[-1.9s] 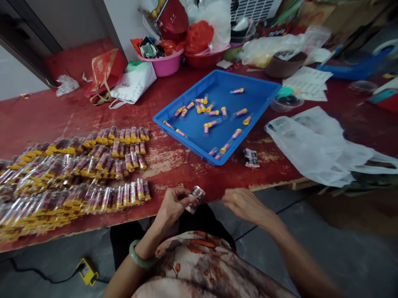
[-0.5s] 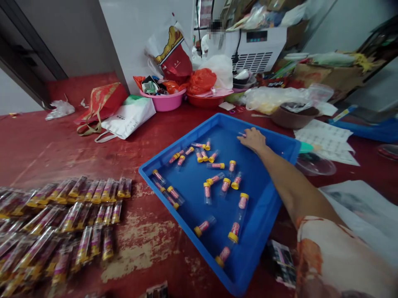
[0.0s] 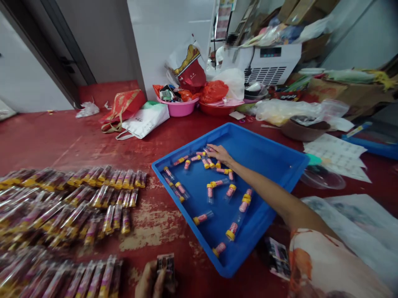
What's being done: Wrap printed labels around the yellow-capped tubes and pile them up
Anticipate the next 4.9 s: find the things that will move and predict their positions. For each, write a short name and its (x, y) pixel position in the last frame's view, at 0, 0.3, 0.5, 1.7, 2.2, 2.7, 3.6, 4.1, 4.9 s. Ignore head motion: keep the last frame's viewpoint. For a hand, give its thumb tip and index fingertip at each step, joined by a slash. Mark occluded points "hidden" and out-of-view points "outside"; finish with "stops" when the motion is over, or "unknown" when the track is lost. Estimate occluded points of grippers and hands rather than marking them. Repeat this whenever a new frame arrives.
stack of printed labels: hidden (163, 274) (151, 275) outside outside outside outside outside outside
right hand: (207, 153)/(208, 149) (196, 180)/(195, 173) (200, 193)/(196, 184) outside (194, 275)/(191, 277) unknown

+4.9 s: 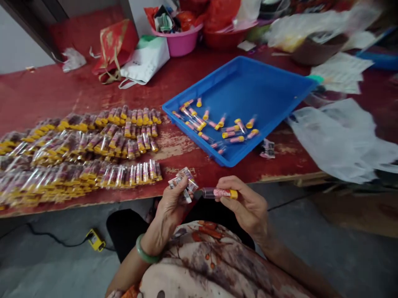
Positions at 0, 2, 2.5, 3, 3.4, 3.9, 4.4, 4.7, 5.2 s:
stack of printed labels: (183, 185) hidden hidden (185, 179) (194, 181) (191, 182) (188, 183) (184, 188) (181, 188)
yellow-capped pink tube: (221, 194) (224, 198) (213, 201) (213, 195) (230, 190) (208, 204) (217, 202) (209, 202) (209, 198)
right hand: (224, 195)/(221, 189) (230, 187)/(219, 190) (210, 193)/(210, 191) (220, 193)/(217, 193) (228, 193)/(226, 191) (205, 206)/(213, 207) (216, 208)/(220, 204) (209, 203)/(212, 201) (206, 200)/(212, 198)

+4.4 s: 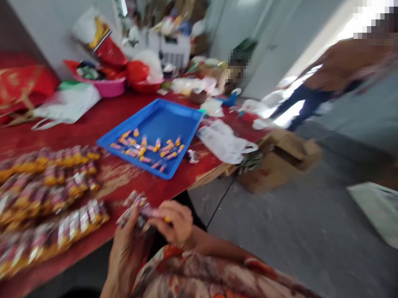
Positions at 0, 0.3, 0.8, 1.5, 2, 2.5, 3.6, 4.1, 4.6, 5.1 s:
stack of printed labels: (134, 210) (131, 218) (127, 219) (129, 222) (130, 223) (127, 228) (137, 224) (140, 217) (139, 219) (137, 219)
yellow-capped pink tube: (157, 215) (153, 219) (153, 216) (159, 217) (155, 219) (150, 222) (143, 208) (146, 204) (145, 205) (142, 204)
empty white plastic bag: (225, 142) (225, 142) (225, 142) (225, 142) (225, 142) (225, 142) (225, 140) (219, 147) (215, 149) (210, 153)
left hand: (142, 206)/(140, 203) (136, 211)/(135, 210) (130, 210)/(131, 211) (131, 212)/(130, 214) (133, 212)/(134, 214) (132, 214)/(133, 217) (147, 213)/(142, 211) (149, 209)/(144, 206) (150, 211)/(142, 208) (143, 212)/(141, 209)
right hand: (157, 221)/(159, 216) (154, 221)/(154, 217) (152, 219)/(155, 214) (162, 209)/(161, 212) (156, 218)/(154, 216) (150, 224)/(154, 220) (201, 149)/(206, 143) (197, 151)/(199, 150) (208, 143)/(213, 136) (202, 148)/(205, 142)

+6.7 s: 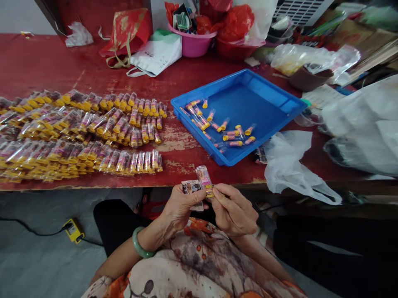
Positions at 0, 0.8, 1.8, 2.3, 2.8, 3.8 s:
stack of printed labels: (192, 192) (193, 193) (188, 190) (186, 189) (153, 197) (163, 179)
yellow-capped pink tube: (205, 181) (206, 181) (209, 178) (198, 180) (168, 137) hidden
yellow-capped pink tube: (224, 125) (224, 125) (224, 125) (224, 125) (224, 125) (217, 119)
right hand: (213, 195)/(214, 191) (215, 195)/(213, 192) (219, 194)/(211, 191) (198, 183)/(199, 175) (162, 131)/(168, 134) (215, 123)/(215, 119)

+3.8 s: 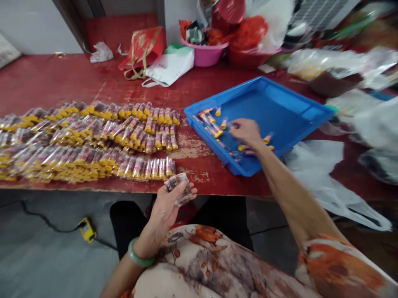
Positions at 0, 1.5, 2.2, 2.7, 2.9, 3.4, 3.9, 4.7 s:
stack of printed labels: (179, 187) (198, 185) (196, 179) (194, 179) (194, 179) (196, 182) (197, 184) (197, 188)
yellow-capped pink tube: (233, 127) (218, 177) (231, 176) (231, 202) (229, 203) (236, 200) (235, 201) (230, 208)
left hand: (188, 183)/(187, 182) (212, 183)/(203, 177) (208, 178)/(199, 169) (204, 176)/(196, 171) (203, 176)/(197, 173) (206, 178)/(200, 175) (209, 180)/(203, 178) (211, 183)/(203, 183)
right hand: (231, 131)/(230, 128) (216, 185)/(216, 178) (225, 177)/(226, 178) (225, 202)/(224, 190) (223, 203)/(227, 200) (232, 201)/(234, 194) (231, 202)/(227, 193) (225, 207)/(230, 204)

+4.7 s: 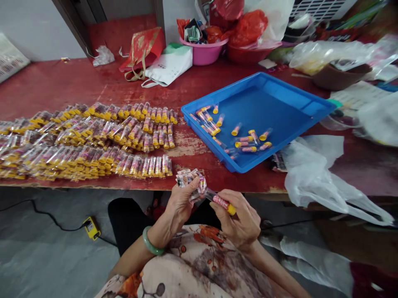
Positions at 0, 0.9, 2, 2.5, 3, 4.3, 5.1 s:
stack of printed labels: (190, 183) (190, 183) (188, 182) (192, 177) (204, 181) (202, 182) (200, 186)
yellow-capped pink tube: (221, 202) (220, 201) (227, 197) (239, 198) (236, 199) (219, 194) (215, 189)
left hand: (202, 178)/(196, 179) (200, 178)/(198, 178) (202, 178)/(194, 175) (205, 176)/(199, 172) (214, 179)/(207, 178) (217, 189)/(212, 184) (214, 189)/(211, 185)
right hand: (216, 201)/(219, 198) (214, 202)/(218, 196) (224, 197)/(222, 196) (234, 204)/(234, 197) (235, 206)/(239, 201) (223, 208)/(228, 194) (224, 202)/(218, 194)

